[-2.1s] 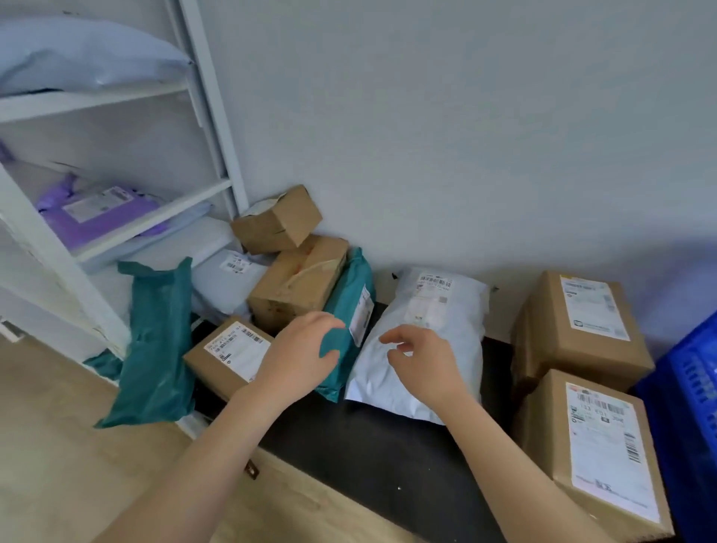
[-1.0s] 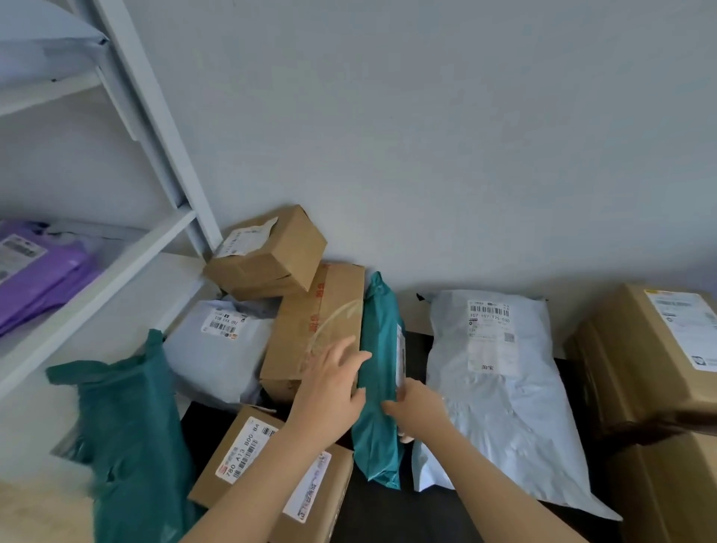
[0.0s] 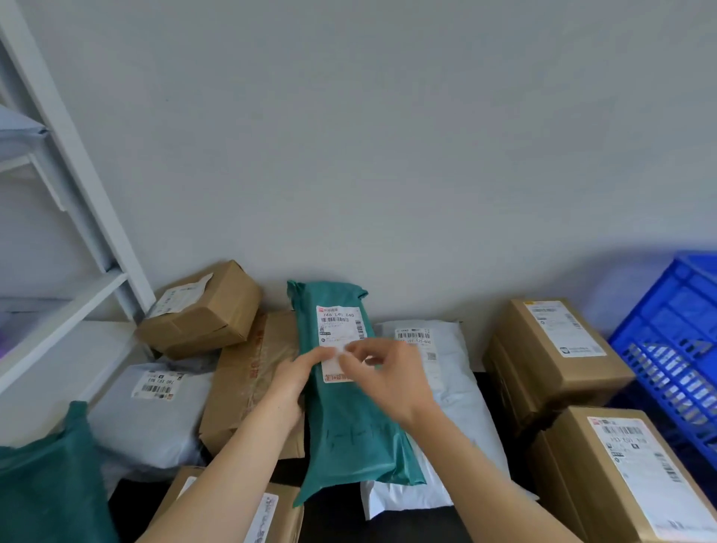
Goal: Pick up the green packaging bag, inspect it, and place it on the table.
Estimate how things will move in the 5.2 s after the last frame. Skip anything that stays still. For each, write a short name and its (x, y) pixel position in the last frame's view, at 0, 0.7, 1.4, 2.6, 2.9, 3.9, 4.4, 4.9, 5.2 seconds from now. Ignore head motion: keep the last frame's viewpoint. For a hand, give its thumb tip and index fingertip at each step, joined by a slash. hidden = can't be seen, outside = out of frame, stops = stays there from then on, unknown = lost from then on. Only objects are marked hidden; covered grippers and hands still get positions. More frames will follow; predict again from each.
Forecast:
green packaging bag with white label: (345, 394) (393, 385) (406, 373) (415, 367) (417, 348) (443, 326) (442, 317) (437, 317) (443, 323)
left hand: (342, 351)/(333, 352) (380, 362)/(382, 346) (406, 386)/(396, 370) (378, 248)/(379, 270) (367, 211)/(353, 245) (379, 194)/(371, 234) (403, 208)/(392, 231) (401, 202)/(370, 229) (401, 193)/(398, 229)
right hand: (341, 355)/(346, 370) (398, 343)/(399, 343) (413, 338)/(416, 334) (438, 280)/(442, 281) (431, 263)/(437, 261) (507, 225)/(519, 251) (492, 211)/(509, 252) (499, 221)/(522, 255) (506, 224)/(531, 253)

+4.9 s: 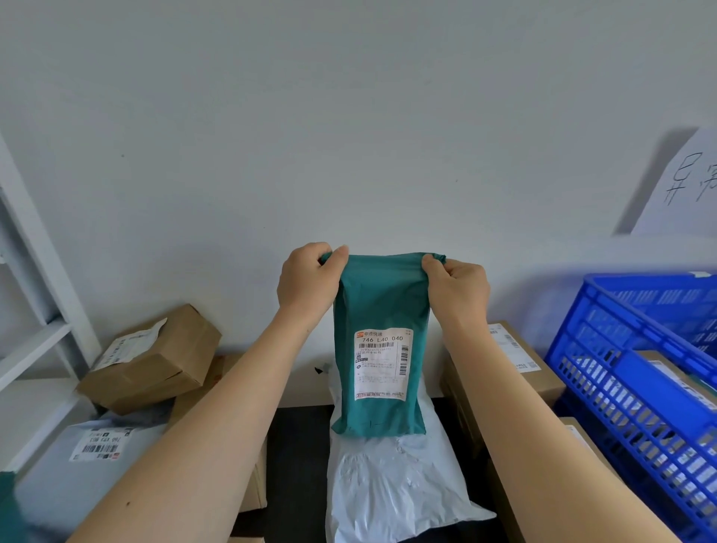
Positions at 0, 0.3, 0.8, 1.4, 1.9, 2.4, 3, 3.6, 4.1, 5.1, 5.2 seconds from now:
green packaging bag with white label: (381, 345) (388, 350) (384, 349) (365, 368) (360, 392) (348, 362) (339, 321) (341, 306) (345, 303) (365, 305) (367, 306)
left hand: (345, 244)/(319, 269) (346, 236)/(346, 267) (386, 361)/(376, 330) (349, 329)/(348, 331) (328, 349)/(329, 362) (316, 364)/(321, 368) (266, 298)/(283, 300) (287, 262)/(309, 255) (296, 253)/(316, 243) (288, 283)/(272, 275) (290, 288)/(271, 278)
right hand: (431, 257)/(448, 286) (437, 259)/(456, 284) (440, 259)/(438, 279) (372, 343)/(389, 321) (366, 361)/(374, 345) (412, 306)/(374, 315) (383, 275)/(363, 282) (389, 264)/(370, 266) (383, 269)/(374, 294) (442, 289)/(430, 296) (445, 295)/(435, 300)

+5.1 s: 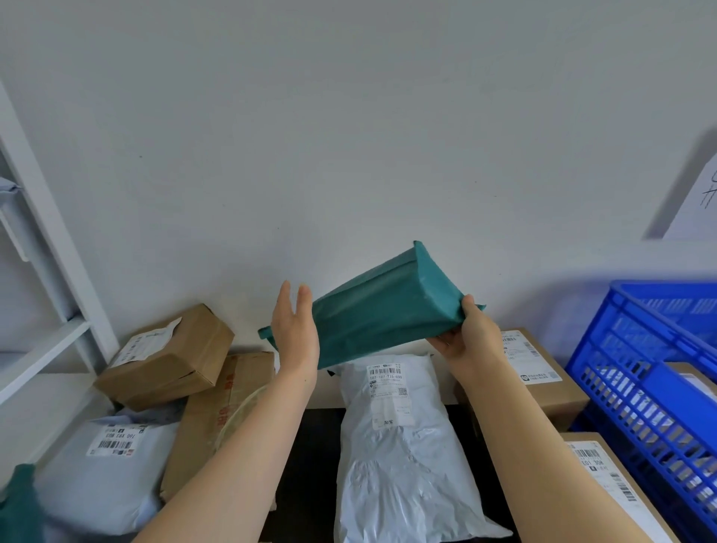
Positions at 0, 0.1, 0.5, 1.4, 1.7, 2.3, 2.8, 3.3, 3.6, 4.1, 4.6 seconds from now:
green packaging bag with white label: (379, 310) (380, 310) (371, 334) (364, 339) (366, 344) (366, 345) (376, 351) (368, 358) (366, 354) (373, 368) (375, 377)
left hand: (300, 285)/(284, 277) (302, 290)/(284, 280) (293, 311)/(225, 310) (252, 317)/(269, 325) (258, 313)/(272, 325) (255, 308)/(271, 315) (352, 319)/(305, 271) (384, 377)/(372, 323) (389, 368)/(366, 327) (376, 352)/(372, 347) (379, 349)/(374, 343)
right hand: (459, 294)/(446, 302) (462, 301)/(451, 306) (455, 334)/(445, 329) (460, 304)/(450, 319) (473, 330)/(454, 349) (474, 324)/(455, 343) (480, 325)/(459, 347) (475, 316)/(457, 342) (484, 308)/(460, 327) (454, 313)/(445, 313) (423, 328)/(431, 333)

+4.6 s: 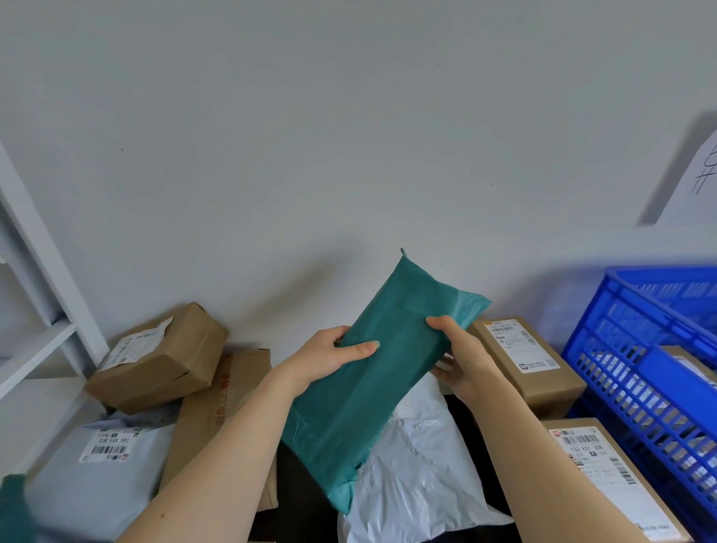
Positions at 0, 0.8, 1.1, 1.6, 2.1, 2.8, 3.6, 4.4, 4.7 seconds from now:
green packaging bag with white label: (375, 372) (418, 337) (419, 336) (416, 336) (396, 340) (391, 354) (383, 371) (396, 363) (390, 376)
left hand: (379, 344)/(373, 337) (342, 329)/(324, 313) (352, 328)/(333, 311) (336, 307)/(327, 283) (294, 302)/(304, 336) (284, 303)/(295, 334) (285, 289)/(288, 316) (372, 318)/(359, 336) (376, 344)/(366, 340)
right hand: (422, 320)/(430, 326) (470, 320)/(495, 352) (481, 324)/(499, 368) (475, 328)/(496, 376) (499, 324)/(485, 342) (509, 335)/(493, 339) (378, 356)/(402, 300) (402, 346)/(408, 345) (400, 353)/(399, 357)

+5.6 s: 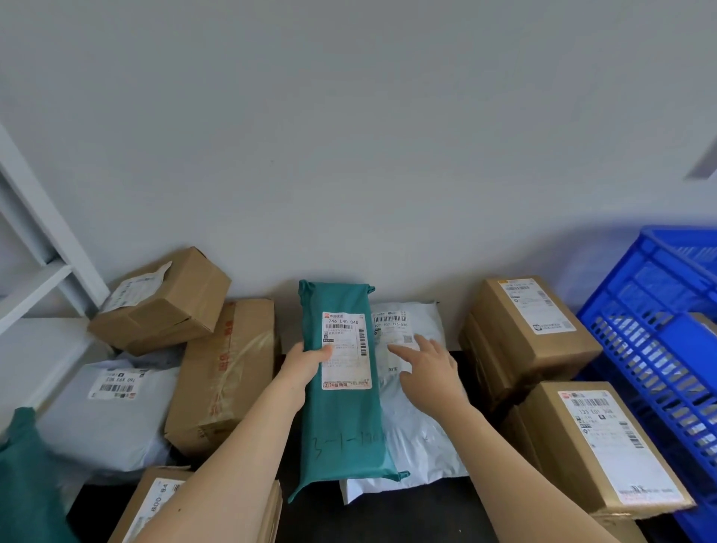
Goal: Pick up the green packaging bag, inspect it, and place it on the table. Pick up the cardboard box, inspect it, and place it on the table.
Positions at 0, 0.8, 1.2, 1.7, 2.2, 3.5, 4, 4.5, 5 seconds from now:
green packaging bag with white label: (342, 386) (336, 380) (339, 390) (342, 400) (330, 409) (324, 529) stops
small oblong cardboard box with white label: (168, 504) (168, 504) (168, 504) (168, 504) (168, 504) outside outside outside (219, 513)
left hand: (333, 349)/(329, 344) (320, 357)/(319, 354) (325, 368)/(320, 362) (335, 381)/(331, 368) (330, 371)/(326, 348) (177, 495)/(155, 454) (201, 515)/(112, 539) (167, 507)/(157, 516) (189, 434)/(189, 428)
right hand: (404, 365)/(389, 336) (394, 378)/(398, 332) (404, 379)/(403, 332) (396, 367)/(385, 328) (356, 383)/(343, 352) outside/(253, 479) (223, 521)/(255, 505) (222, 500)/(237, 466) (240, 450)/(246, 411)

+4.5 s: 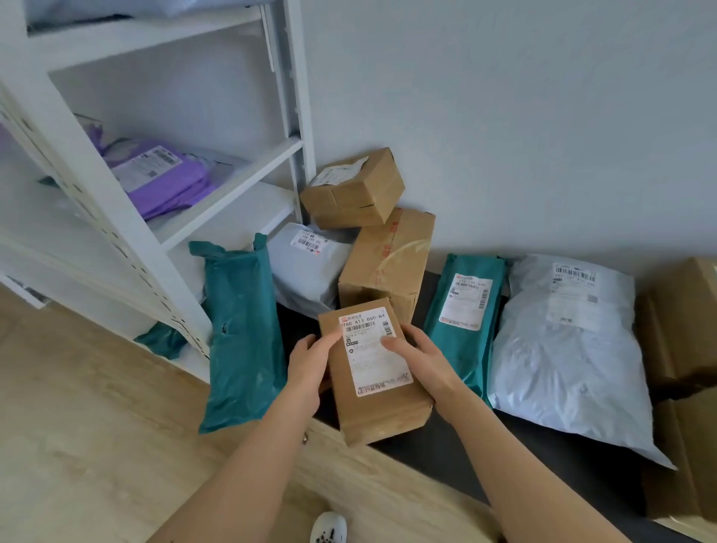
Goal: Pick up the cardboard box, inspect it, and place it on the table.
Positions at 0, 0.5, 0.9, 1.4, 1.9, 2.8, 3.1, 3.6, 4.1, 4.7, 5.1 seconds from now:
small oblong cardboard box with white label: (374, 369) (397, 324) (441, 297) (478, 284) (490, 279) (489, 275) (494, 272) (497, 273) (499, 279) stops
left hand: (343, 325)/(328, 332) (378, 276)/(370, 277) (431, 268)/(430, 268) (469, 258)/(465, 253) (461, 220)/(450, 235) (487, 245)/(469, 259) (491, 241)/(473, 253) (491, 244)/(476, 253) (489, 226)/(463, 244) (491, 253)/(476, 243) (502, 258)/(488, 268)
right hand: (382, 334)/(390, 322) (409, 302)/(412, 282) (452, 282)/(452, 260) (488, 272)/(492, 248) (512, 270)/(512, 258) (506, 259)/(498, 272) (511, 254)/(501, 266) (513, 254)/(502, 265) (526, 265)/(518, 262) (513, 264)/(523, 275) (521, 260)/(517, 276)

